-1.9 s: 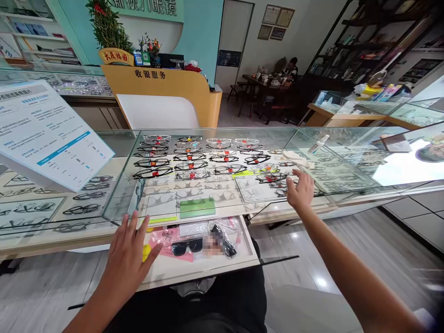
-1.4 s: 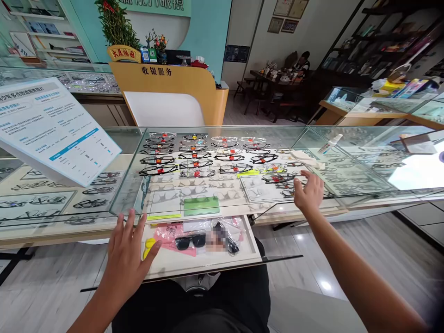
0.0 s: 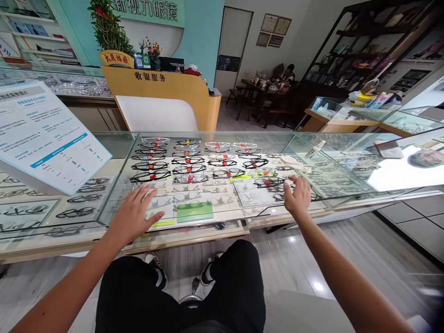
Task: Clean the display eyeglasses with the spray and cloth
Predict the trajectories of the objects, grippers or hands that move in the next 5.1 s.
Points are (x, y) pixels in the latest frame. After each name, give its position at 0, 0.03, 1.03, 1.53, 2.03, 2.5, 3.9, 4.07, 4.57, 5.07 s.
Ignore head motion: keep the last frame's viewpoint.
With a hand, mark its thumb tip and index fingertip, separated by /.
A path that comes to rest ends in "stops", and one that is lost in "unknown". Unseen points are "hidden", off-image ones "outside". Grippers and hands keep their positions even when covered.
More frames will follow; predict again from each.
white spray bottle: (316, 149) (316, 149) (316, 149) (316, 149) (316, 149) (316, 149) (325, 138) (327, 126) (240, 159) (175, 193)
left hand: (164, 212)/(157, 190) (164, 212)/(157, 190) (157, 205)/(156, 192) (161, 210)/(154, 190) (156, 206)/(153, 191) (150, 204)/(151, 200) (151, 221)/(148, 208) (153, 217)/(149, 203) (166, 216)/(167, 208) (183, 200)/(178, 200)
right hand: (285, 183)/(287, 178) (286, 183)/(287, 178) (183, 276)/(189, 274) unknown

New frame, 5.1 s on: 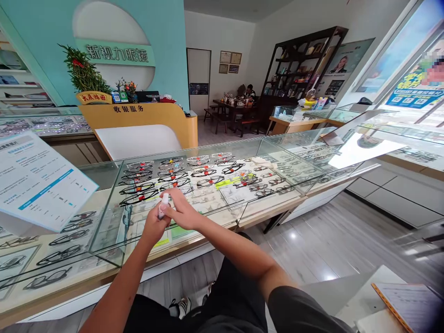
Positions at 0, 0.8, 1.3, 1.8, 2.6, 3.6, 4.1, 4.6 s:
white spray bottle: (164, 205) (147, 209) (149, 208) (149, 211) (151, 215) (96, 198) (105, 191) (108, 193)
beige cleaning cloth: (260, 162) (258, 161) (274, 163) (258, 170) (247, 180) (243, 191) (239, 194) (215, 182)
dark-framed eyeglasses with tag: (244, 181) (244, 181) (244, 181) (244, 181) (244, 182) (232, 189) (226, 192) (200, 175)
left hand: (173, 212)/(168, 214) (159, 206)/(152, 218) (161, 204)/(154, 217) (165, 210)/(157, 216) (168, 213)/(159, 219) (107, 198)/(103, 195) (114, 195)/(105, 192) (146, 178)/(147, 179)
right hand: (161, 206)/(162, 202) (258, 164)/(259, 162) (276, 154)/(277, 160) (251, 170)/(255, 173) (249, 186)/(247, 185) (240, 194)/(230, 188) (234, 196)/(224, 190) (209, 182)/(197, 176)

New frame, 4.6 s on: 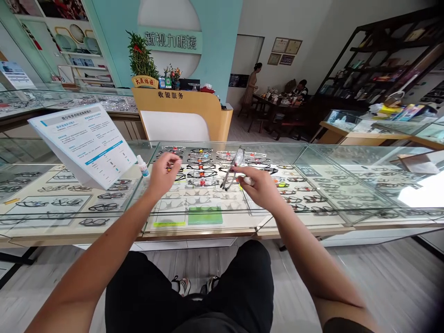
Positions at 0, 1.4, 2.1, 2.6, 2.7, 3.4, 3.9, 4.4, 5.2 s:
beige cleaning cloth: (248, 180) (216, 158) (208, 160) (208, 158) (208, 158) (201, 155) (198, 154) (200, 155) (189, 149)
dark-framed eyeglasses with tag: (232, 169) (199, 157) (196, 163) (200, 163) (200, 165) (195, 152) (196, 153) (208, 157) (221, 149)
left hand: (180, 161)/(180, 162) (200, 156)/(197, 158) (202, 162)/(199, 160) (206, 168)/(201, 167) (206, 167)/(201, 167) (204, 157)/(199, 160) (205, 159)/(200, 161) (201, 153)/(197, 157) (175, 136)/(184, 146)
right hand: (240, 179)/(229, 170) (214, 146)/(211, 154) (206, 154)/(205, 153) (203, 157)/(203, 155) (203, 157)/(203, 155) (199, 162)/(201, 163) (199, 162)/(203, 164) (208, 157)/(211, 161) (223, 149)/(223, 154)

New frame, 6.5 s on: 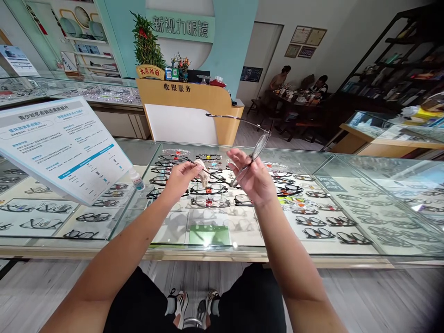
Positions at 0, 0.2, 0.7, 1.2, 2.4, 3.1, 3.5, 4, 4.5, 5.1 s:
beige cleaning cloth: (201, 172) (202, 171) (195, 168) (189, 176) (199, 181) (204, 175) (207, 180) (220, 197) (207, 186) (210, 192)
dark-framed eyeglasses with tag: (253, 155) (262, 155) (260, 150) (255, 150) (252, 153) (249, 172) (235, 174) (239, 178) stops
left hand: (206, 167)/(202, 170) (205, 171)/(196, 169) (194, 166)/(186, 160) (193, 158)/(192, 161) (187, 158)/(190, 165) (203, 175)/(190, 161) (207, 174)/(196, 166) (218, 194)/(216, 188) (209, 172)/(205, 174) (210, 178)/(203, 178)
right hand: (248, 164)/(244, 165) (261, 159)/(254, 161) (261, 154)/(255, 154) (255, 155)/(252, 156) (254, 156)/(251, 158) (255, 174)/(249, 178) (242, 178)/(232, 179) (246, 180)/(241, 185) (245, 180)/(239, 184) (247, 176)/(242, 181)

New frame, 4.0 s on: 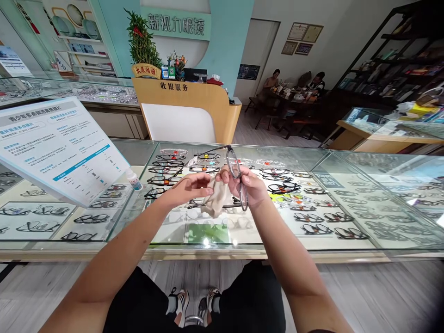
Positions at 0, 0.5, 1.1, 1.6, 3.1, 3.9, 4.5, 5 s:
beige cleaning cloth: (218, 196) (204, 184) (207, 190) (218, 193) (211, 184) (203, 186) (188, 227) (105, 259)
dark-framed eyeglasses with tag: (236, 176) (235, 176) (237, 174) (246, 168) (253, 166) (256, 161) (264, 154) (258, 156)
left hand: (215, 193)/(214, 186) (207, 171)/(203, 173) (208, 177)/(201, 177) (209, 185)/(202, 187) (197, 167)/(193, 172) (194, 175)/(199, 178) (178, 205)/(189, 200) (96, 271)/(101, 227)
right hand: (243, 178)/(238, 184) (241, 178)/(236, 183) (244, 174)/(240, 179) (253, 168)/(246, 174) (261, 166)/(254, 172) (262, 155)/(257, 162) (270, 150)/(265, 156) (260, 150)/(260, 158)

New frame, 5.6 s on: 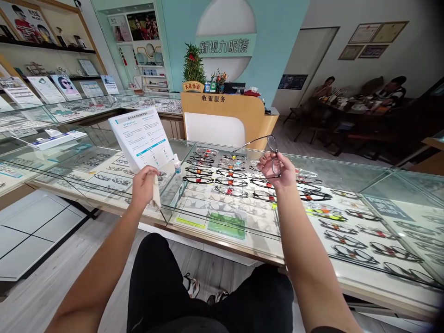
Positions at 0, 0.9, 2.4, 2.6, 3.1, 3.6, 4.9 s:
white spray bottle: (177, 165) (171, 155) (216, 155) (216, 153) (216, 156) (220, 155) (215, 159)
beige cleaning cloth: (155, 191) (174, 166) (209, 169) (210, 169) (209, 169) (212, 169) (208, 172)
dark-framed eyeglasses with tag: (273, 156) (276, 155) (241, 149) (243, 150) (240, 153) (242, 152) (238, 155)
left hand: (155, 174)/(158, 177) (177, 155)/(174, 154) (223, 153)/(220, 152) (228, 153)/(220, 151) (223, 149)/(221, 154) (224, 155)/(224, 153) (214, 137)/(217, 164)
right hand: (278, 154)/(275, 158) (280, 151)/(277, 157) (239, 149)/(245, 156) (242, 151)/(247, 158) (240, 152)/(245, 159) (240, 152)/(245, 159) (237, 155)/(241, 161)

